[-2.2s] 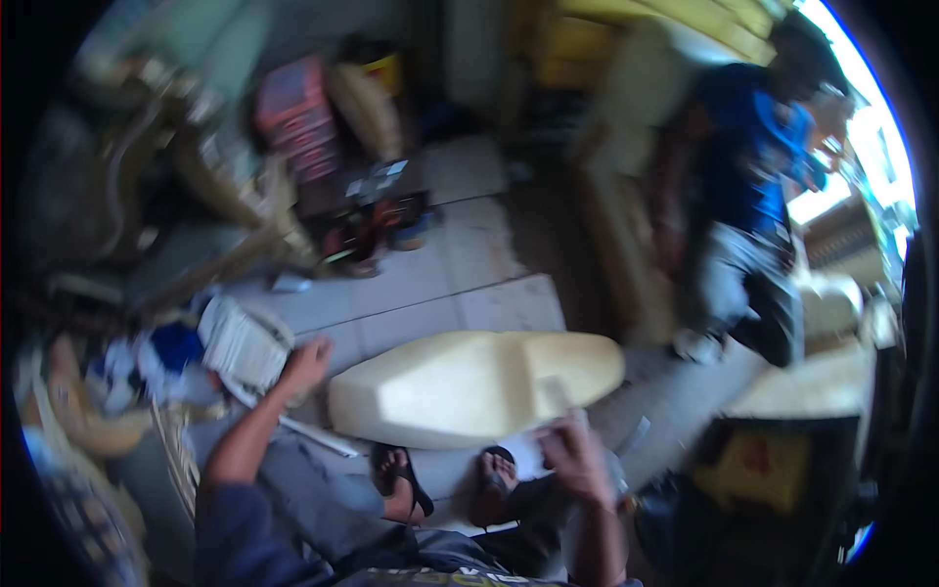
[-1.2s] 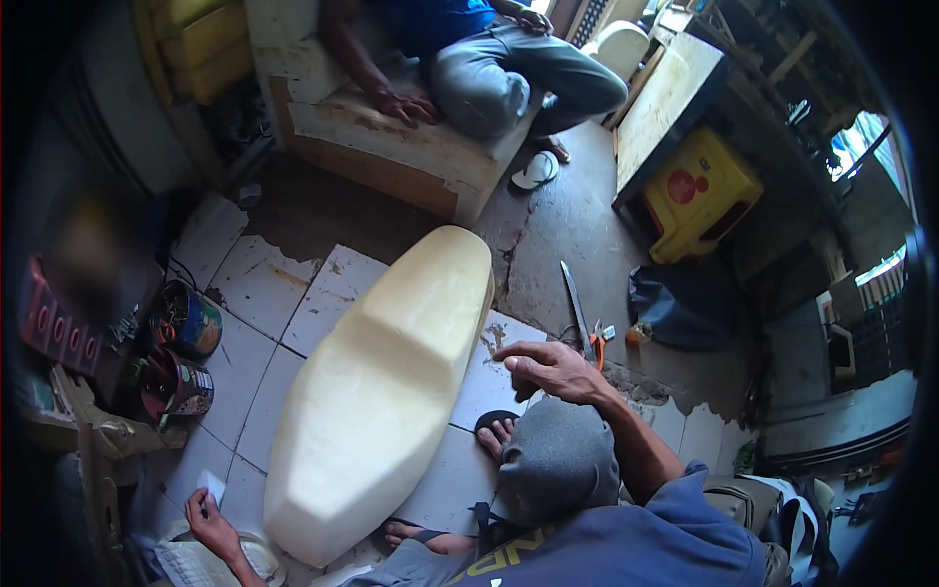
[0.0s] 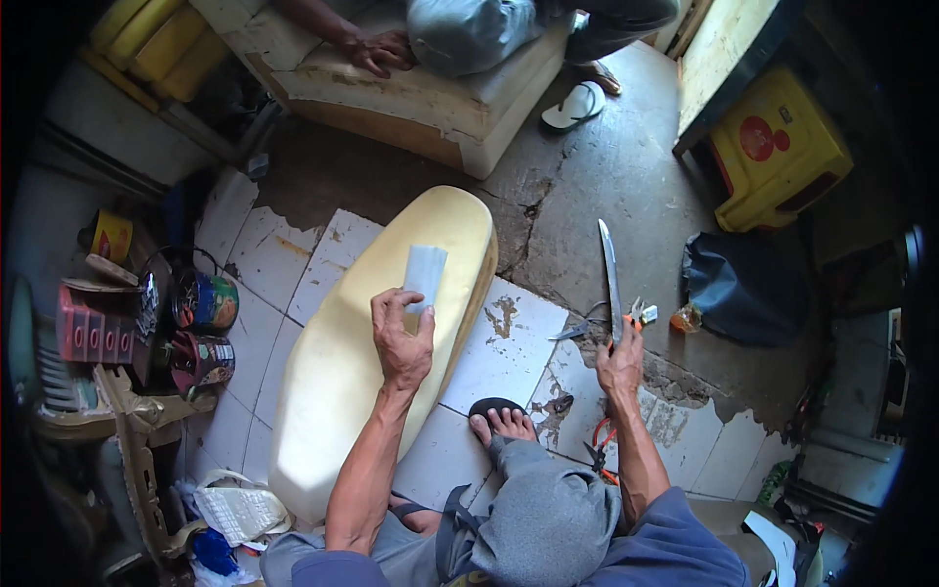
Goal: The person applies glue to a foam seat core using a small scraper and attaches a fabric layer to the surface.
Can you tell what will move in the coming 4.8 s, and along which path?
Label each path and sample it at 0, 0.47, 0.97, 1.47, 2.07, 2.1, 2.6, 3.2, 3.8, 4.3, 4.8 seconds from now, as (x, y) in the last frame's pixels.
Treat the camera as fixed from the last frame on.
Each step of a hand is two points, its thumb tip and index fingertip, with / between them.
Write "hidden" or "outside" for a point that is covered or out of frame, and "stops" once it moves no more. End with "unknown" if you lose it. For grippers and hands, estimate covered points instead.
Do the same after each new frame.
shaped white foam seat layer: (374, 352) (374, 352) (374, 352) (374, 352) (374, 352) (374, 352) (374, 352) (374, 352) (386, 346) (283, 309) (333, 341)
long knife with wooden handle: (615, 305) (605, 348) (502, 311) (492, 319) (485, 314) (486, 315) (592, 334) (579, 344) stops
small pale foam scraper: (424, 273) (435, 277) (455, 279) (438, 269) (443, 270) (442, 271) (456, 272) (498, 340) (526, 306) (484, 348) (629, 334)
left hand: (425, 313)/(418, 298) (431, 315)/(424, 301) (437, 307)/(438, 286) (452, 298)/(445, 278) (444, 292)/(444, 278) (443, 290)/(443, 277) (444, 292)/(446, 249) (494, 364)/(484, 321) (303, 396)/(266, 359) (196, 432)/(175, 405) (351, 463)/(349, 447)
right hand: (603, 349)/(629, 318) (606, 378)/(615, 361) (535, 393)/(543, 374) (539, 401)/(547, 381) (523, 383)/(535, 370) (531, 391)/(542, 378) (603, 398)/(618, 380) (517, 303)/(505, 309) (518, 309)/(520, 296) (475, 357)/(477, 336) (625, 334)/(629, 312)

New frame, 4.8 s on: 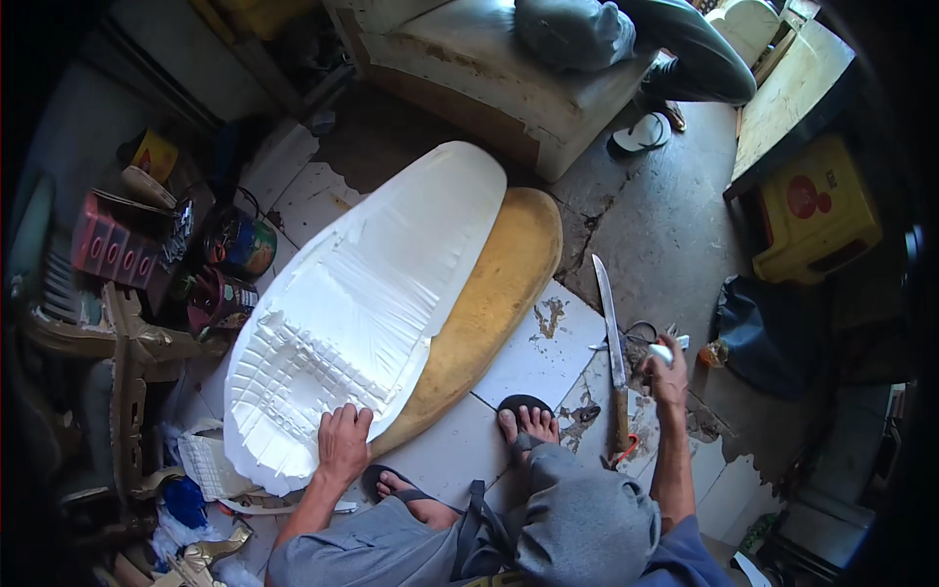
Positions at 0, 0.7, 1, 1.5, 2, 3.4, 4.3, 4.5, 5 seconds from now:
shaped white foam seat layer: (364, 311) (308, 313) (256, 321) (274, 321) stops
small pale foam scraper: (660, 354) (724, 365) hidden hidden hidden (484, 357) (452, 338) (448, 343) (439, 380)
clear cup of amber glue: (712, 355) (712, 355) (711, 348) (632, 337) (547, 338) (388, 368) (399, 370) (401, 370) (391, 368)
left hand: (361, 439)/(364, 422) (275, 406)/(266, 380) (277, 425)/(269, 403) (338, 388)/(306, 351) (434, 355)/(445, 331) (386, 378)/(372, 340) (411, 380)/(383, 344) (409, 384)/(381, 345) (405, 374)/(372, 345)
right hand: (654, 354)/(660, 334) (713, 360)/(740, 342) (704, 352)/(726, 333) (643, 339)/(653, 310) (564, 343)/(566, 309) (483, 377)/(478, 337) (455, 356)/(459, 323) (443, 354)/(447, 342) (443, 394)/(432, 383)

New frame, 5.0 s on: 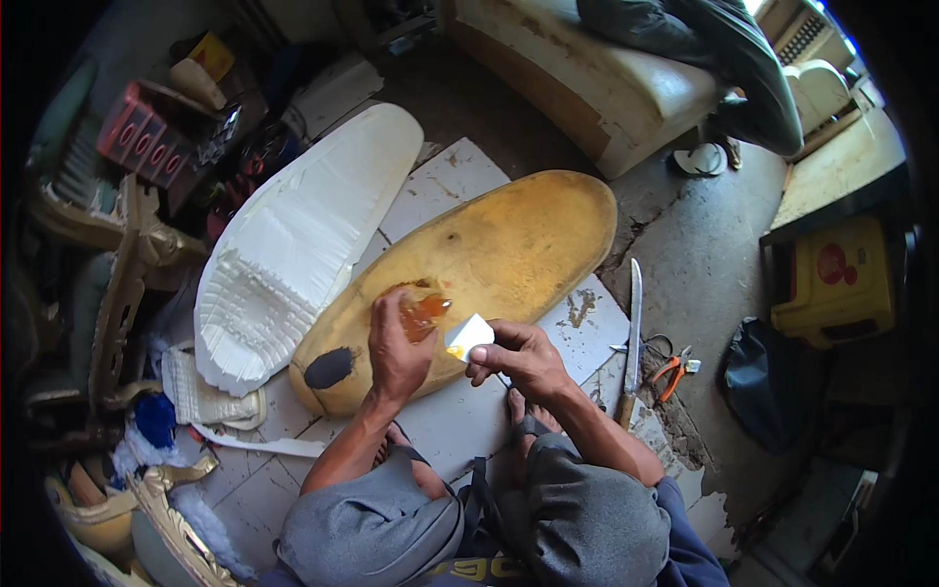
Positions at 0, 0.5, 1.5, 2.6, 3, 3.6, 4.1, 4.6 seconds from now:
small pale foam scraper: (471, 338) (621, 194) (490, 357) (561, 169) (482, 237) (459, 313) stops
clear cup of amber glue: (420, 316) (412, 329) (413, 330) (428, 336) (422, 325) stops
left hand: (429, 327)/(405, 288) (435, 341)/(409, 318) (436, 341)/(412, 314) (442, 349)/(420, 312) (436, 342)/(410, 305) (405, 343)/(409, 298) (412, 338)/(405, 300) (433, 337)/(405, 302)
right hand: (473, 353)/(461, 340) (619, 200)/(627, 188) (496, 365)/(494, 347) (559, 174)/(569, 175) (481, 245)/(490, 231) (464, 323)/(468, 314) (462, 320)/(469, 310) (460, 325)/(464, 307)

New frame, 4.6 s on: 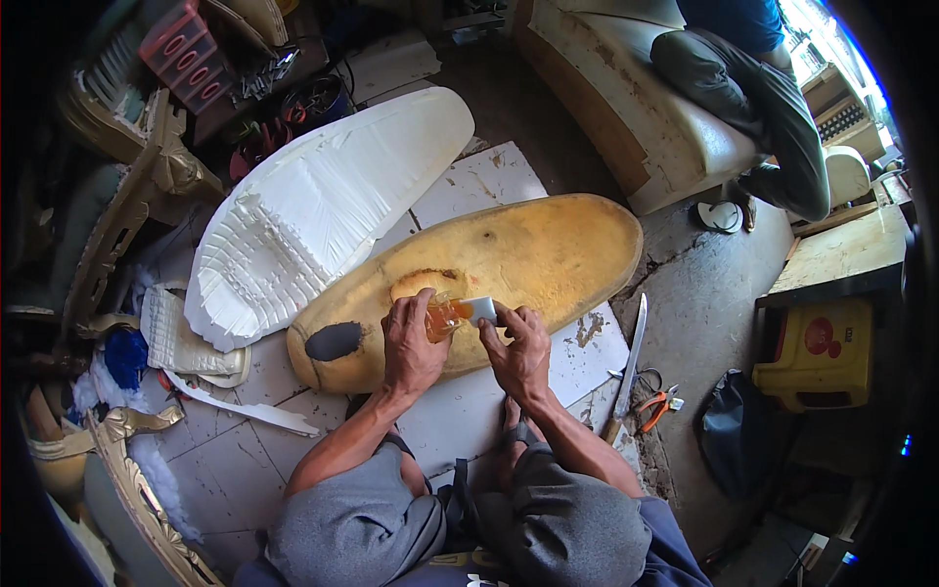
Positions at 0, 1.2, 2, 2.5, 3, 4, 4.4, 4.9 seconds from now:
worn yellow foam seat core: (472, 286) (468, 295) (467, 293) (469, 293) (480, 290) (476, 288) (487, 290) (492, 291)
small pale foam scraper: (480, 310) (596, 193) (524, 189) (523, 223) (648, 218) (625, 276) (569, 298) (468, 309)
clear cup of amber glue: (443, 318) (322, 330) (327, 329) (322, 333) (334, 327) (319, 332) (338, 338) (414, 313)
left hand: (449, 330)/(431, 289) (341, 338)/(308, 311) (342, 339)/(310, 312) (343, 344)/(308, 319) (353, 342)/(315, 318) (336, 346)/(300, 316) (361, 351)/(329, 326) (395, 325)/(401, 274)
right hand: (483, 324)/(489, 306) (598, 194)/(604, 191) (527, 200)/(534, 198) (536, 224)/(541, 223) (643, 225)/(649, 214) (627, 293)/(638, 278) (565, 309)/(576, 296) (478, 316)/(477, 297)

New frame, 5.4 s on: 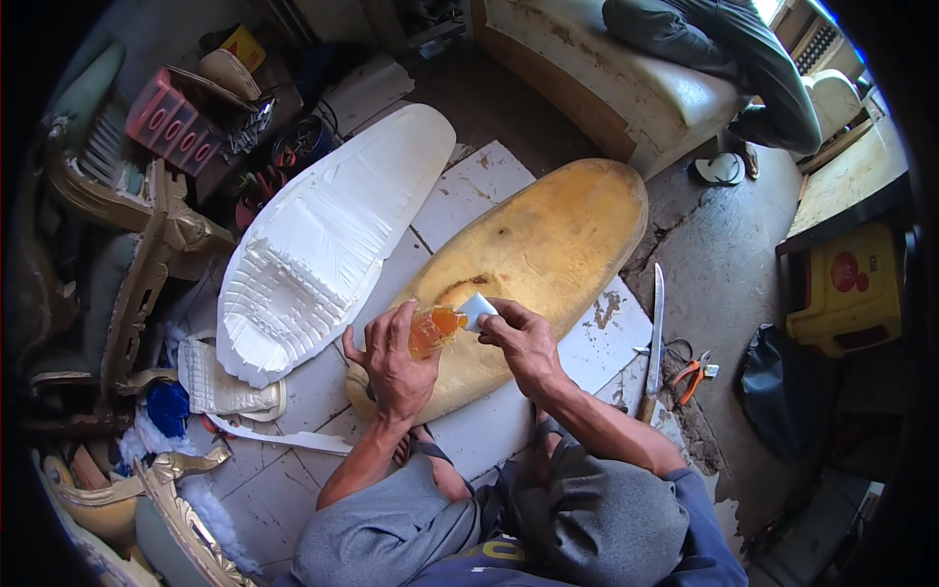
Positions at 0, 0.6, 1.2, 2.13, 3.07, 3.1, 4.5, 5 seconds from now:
small pale foam scraper: (477, 313) (459, 334) (418, 281) (549, 243) (482, 323) (479, 317) (474, 350) (521, 337)
clear cup of amber glue: (433, 329) (411, 327) (368, 353) (400, 336) (426, 332) (427, 330) (433, 327) (417, 333)
left hand: (434, 342)/(412, 301) (422, 341)/(392, 305) (386, 362)/(352, 332) (418, 352)/(383, 320) (431, 348)/(406, 308) (429, 348)/(407, 308) (442, 342)/(417, 310) (435, 348)/(403, 313)
right hand: (481, 315)/(480, 308) (471, 336)/(457, 325) (426, 284)/(428, 284) (537, 261)/(541, 256) (494, 331)/(493, 330) (489, 324)/(488, 328) (482, 353)/(478, 364) (522, 346)/(528, 337)

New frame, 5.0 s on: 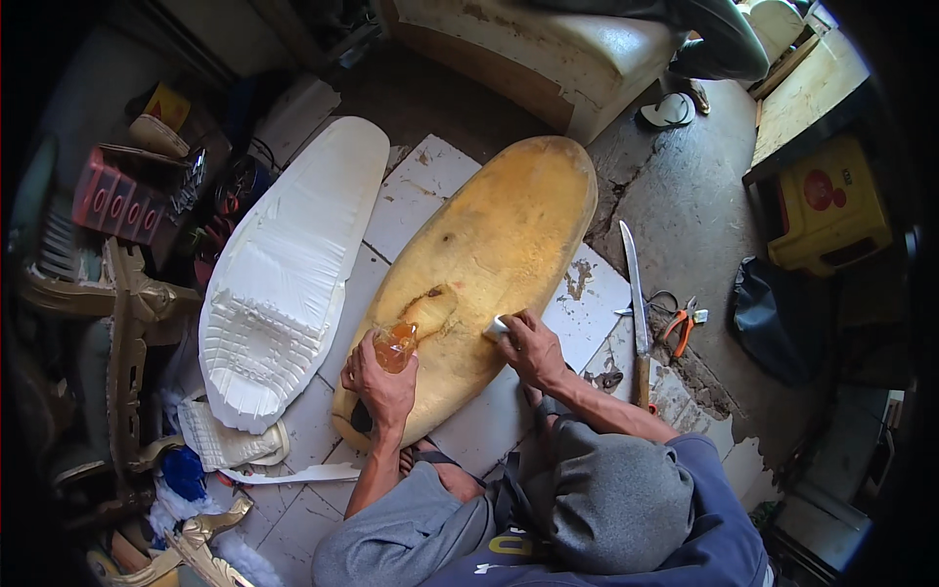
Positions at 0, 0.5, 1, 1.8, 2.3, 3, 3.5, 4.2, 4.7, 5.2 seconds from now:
small pale foam scraper: (499, 327) (552, 226) (523, 232) (425, 324) (515, 189) (559, 186) (549, 206) (552, 270) (467, 285) (423, 333)
right hand: (502, 336)/(505, 326) (555, 237)/(560, 233) (526, 239)/(530, 235) (436, 322)/(434, 321) (520, 193)/(518, 198) (562, 189)/(564, 187) (559, 211)/(558, 201) (562, 274)/(560, 270) (480, 297)/(475, 278) (432, 336)/(431, 339)

